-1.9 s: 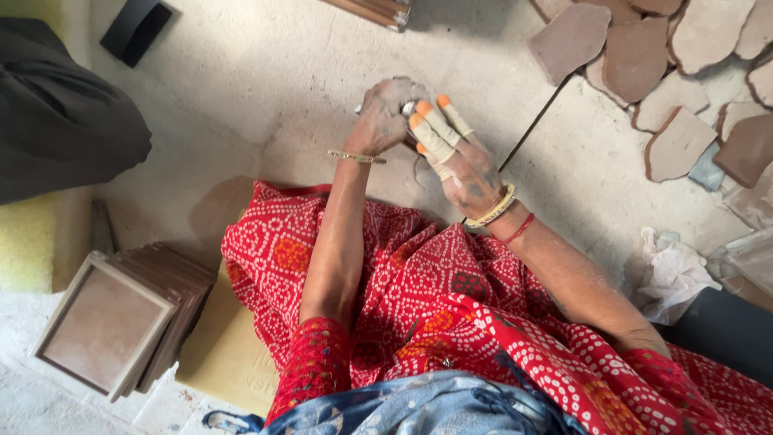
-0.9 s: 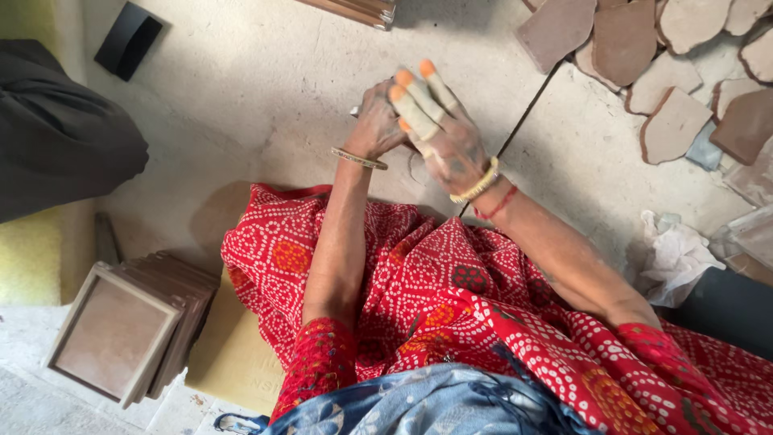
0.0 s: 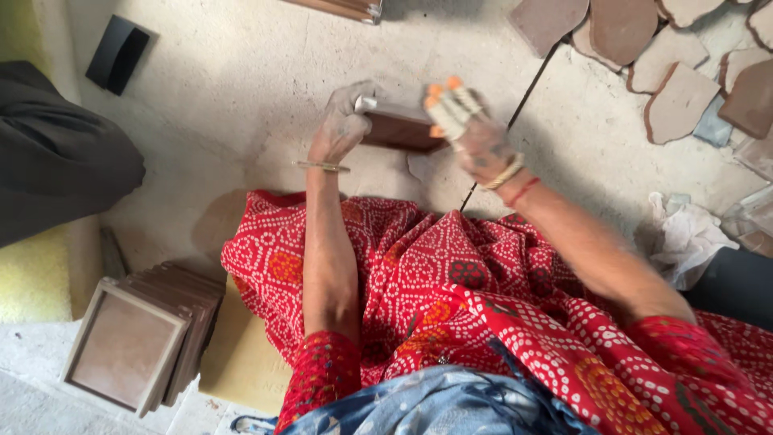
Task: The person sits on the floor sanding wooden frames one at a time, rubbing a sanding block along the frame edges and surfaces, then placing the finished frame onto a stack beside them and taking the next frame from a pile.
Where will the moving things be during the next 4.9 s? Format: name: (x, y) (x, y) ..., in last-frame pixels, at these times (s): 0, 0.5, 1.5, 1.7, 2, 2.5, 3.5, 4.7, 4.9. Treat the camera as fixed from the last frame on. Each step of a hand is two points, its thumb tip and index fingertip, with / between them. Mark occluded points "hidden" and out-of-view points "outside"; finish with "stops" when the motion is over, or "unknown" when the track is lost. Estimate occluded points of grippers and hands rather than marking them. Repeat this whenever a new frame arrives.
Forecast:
brown rectangular wooden frame: (402, 126) (407, 131) (412, 119) (428, 122) (430, 123) (419, 139) (414, 142) (418, 127) (418, 125)
flat gray sanding block: (437, 103) (379, 93) (484, 80) (481, 62) (414, 88) (420, 92) (409, 89) (460, 101) (444, 97)
left hand: (363, 122)/(383, 106) (364, 119)/(382, 109) (372, 131)/(381, 109) (392, 159)/(393, 122) (416, 137)/(418, 127) (402, 122)/(406, 122) (394, 120)/(396, 124) (384, 131)/(401, 113) (394, 133)/(408, 115)
right hand: (442, 130)/(430, 101) (403, 116)/(386, 93) (492, 91)/(482, 83) (495, 92)/(489, 75) (431, 126)/(426, 94) (427, 127)/(428, 98) (428, 125)/(420, 96) (475, 130)/(469, 106) (452, 123)/(451, 92)

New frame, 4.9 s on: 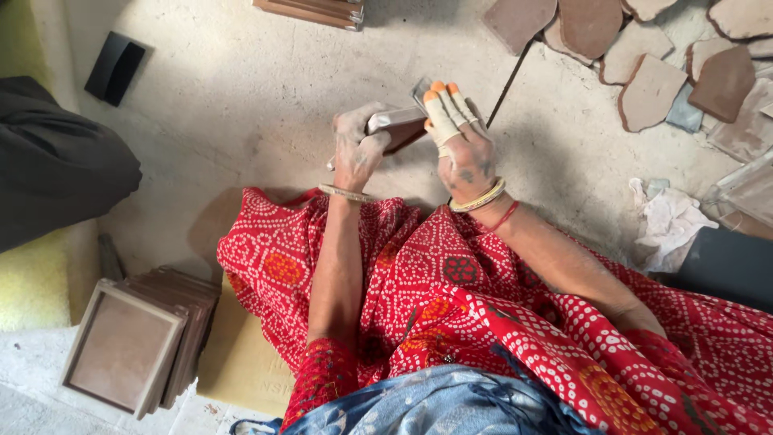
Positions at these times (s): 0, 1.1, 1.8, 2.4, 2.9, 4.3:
brown rectangular wooden frame: (405, 127) (431, 133) (431, 133) (428, 126) (435, 125) (409, 118)
flat gray sanding block: (426, 98) (448, 90) (445, 87) (459, 86) (459, 74) (440, 117)
left hand: (382, 136)/(394, 118) (432, 163)/(433, 119) (433, 153)/(435, 111) (419, 153)/(423, 125) (432, 152)/(436, 112) (382, 112)/(395, 102)
right hand: (435, 122)/(432, 92) (469, 126)/(467, 103) (470, 122)/(467, 110) (486, 123)/(477, 100) (475, 122)/(473, 112) (460, 136)/(456, 113)

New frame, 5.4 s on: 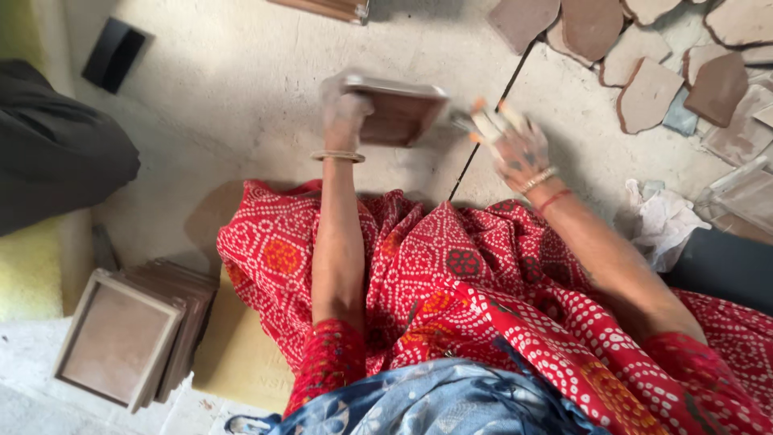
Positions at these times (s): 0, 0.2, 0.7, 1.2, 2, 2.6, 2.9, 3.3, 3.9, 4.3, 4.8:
brown rectangular wooden frame: (394, 111) (398, 96) (396, 117) (408, 134) (401, 127) (406, 128) (405, 124) (413, 125) (415, 118) (407, 123) (405, 135)
flat gray sanding block: (466, 122) (513, 128) (453, 106) (383, 98) (446, 103) (463, 156) (438, 162) (406, 171) (416, 163) (397, 130) (406, 123)
left hand: (364, 108)/(364, 88) (364, 106)/(355, 81) (366, 129)/(365, 101) (406, 130)/(395, 124) (392, 122)/(385, 116) (387, 128)/(378, 116) (395, 129)/(392, 115) (397, 122)/(387, 104) (396, 118)/(388, 101) (386, 122)/(390, 111) (391, 131)/(395, 122)
right hand: (498, 141)/(494, 123) (522, 155)/(520, 139) (461, 135)/(459, 114) (403, 131)/(402, 101) (449, 132)/(446, 104) (489, 161)/(476, 150) (445, 144)/(423, 127) (422, 163)/(414, 151) (439, 171)/(431, 159) (432, 139)/(419, 125) (430, 138)/(412, 120)

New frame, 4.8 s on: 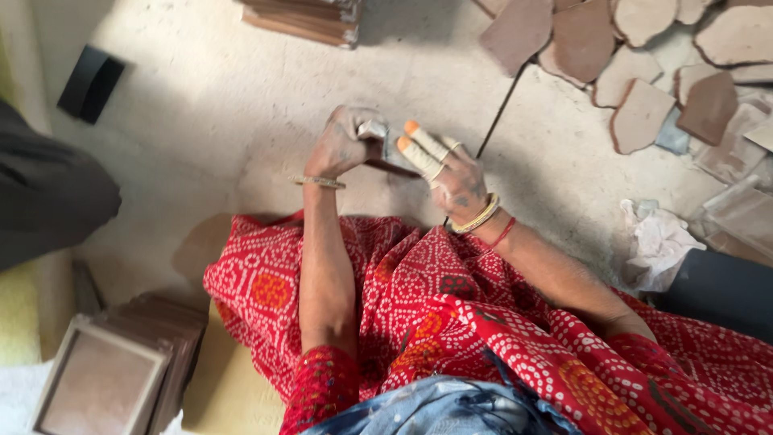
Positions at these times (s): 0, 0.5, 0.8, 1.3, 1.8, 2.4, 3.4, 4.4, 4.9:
brown rectangular wooden frame: (399, 153) (392, 156) (394, 153) (396, 145) (394, 149) (396, 146) (396, 149) (390, 147) (420, 130)
flat gray sanding block: (400, 144) (396, 145) (377, 128) (392, 132) (380, 131) (408, 138) (324, 119) (431, 117) (475, 118)
left hand: (384, 150)/(388, 141) (388, 151)/(382, 143) (389, 147)/(382, 138) (391, 140)/(387, 134) (388, 141)/(387, 134) (389, 146)/(390, 132) (379, 139)/(371, 124) (374, 149)/(362, 140) (396, 142)/(392, 140)
right hand: (425, 159)/(406, 140) (413, 167)/(401, 139) (405, 161)/(393, 129) (414, 160)/(407, 127) (415, 156)/(398, 128) (419, 160)/(408, 128) (353, 148)/(341, 120) (442, 156)/(438, 144) (484, 136)/(489, 113)

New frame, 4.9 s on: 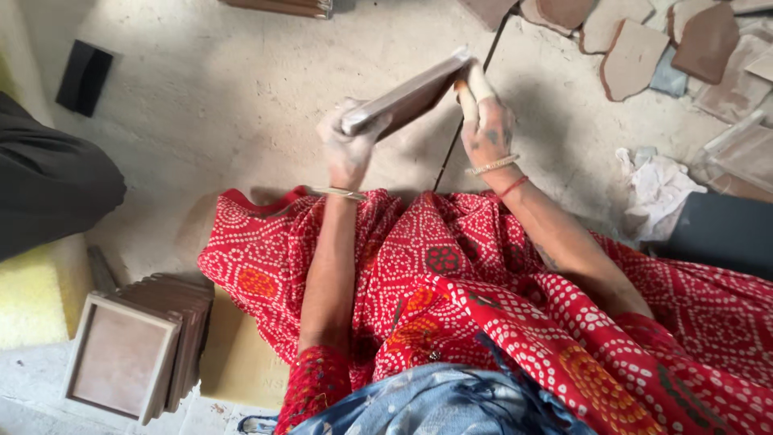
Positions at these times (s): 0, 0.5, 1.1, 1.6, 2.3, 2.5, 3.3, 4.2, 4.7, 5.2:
brown rectangular wooden frame: (407, 99) (437, 115) (432, 114) (421, 121) (433, 90) (443, 100) (418, 109) (390, 123) (396, 128) (396, 129)
flat gray sanding block: (465, 82) (456, 62) (453, 60) (443, 75) (482, 27) (482, 38) (436, 57) (435, 107) (401, 109) (399, 106)
left hand: (384, 114)/(379, 112) (416, 158)/(421, 128) (407, 162)/(410, 135) (429, 148)/(427, 115) (418, 134)/(424, 97) (427, 134)/(428, 101) (401, 132)/(400, 114) (370, 122)/(373, 103) (392, 109)/(394, 113) (403, 108)/(401, 106)
right hand: (476, 101)/(479, 76) (476, 108)/(473, 90) (470, 107)/(467, 78) (465, 119)/(456, 94) (484, 68)/(488, 45) (494, 62)/(497, 53) (452, 112)/(450, 103) (455, 133)/(446, 106) (421, 139)/(408, 108) (413, 124)/(401, 92)

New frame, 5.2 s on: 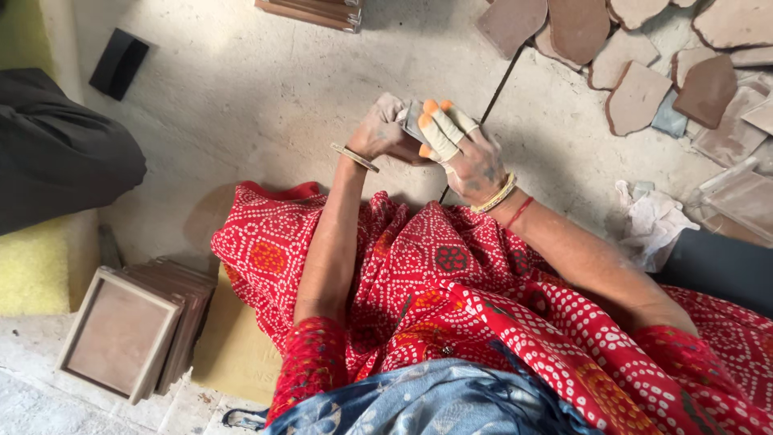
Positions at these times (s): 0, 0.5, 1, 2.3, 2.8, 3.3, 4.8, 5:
brown rectangular wooden frame: (411, 141) (410, 137) (404, 140) (415, 110) stops
flat gray sanding block: (415, 121) (427, 125) (431, 129) (489, 179) (466, 156) (453, 123) (468, 161) (455, 139)
left hand: (417, 124)/(415, 123) (399, 121)/(411, 119) (372, 133)/(380, 119) (385, 110)/(357, 91) (394, 117)/(369, 101) (391, 127)/(373, 105) (392, 117)/(373, 97) (393, 125)/(373, 103)
right hand: (427, 139)/(419, 108) (434, 149)/(429, 117) (456, 151)/(441, 125) (490, 170)/(491, 150) (451, 152)/(464, 139) (445, 123)/(463, 118) (454, 153)/(468, 157) (449, 130)/(466, 118)

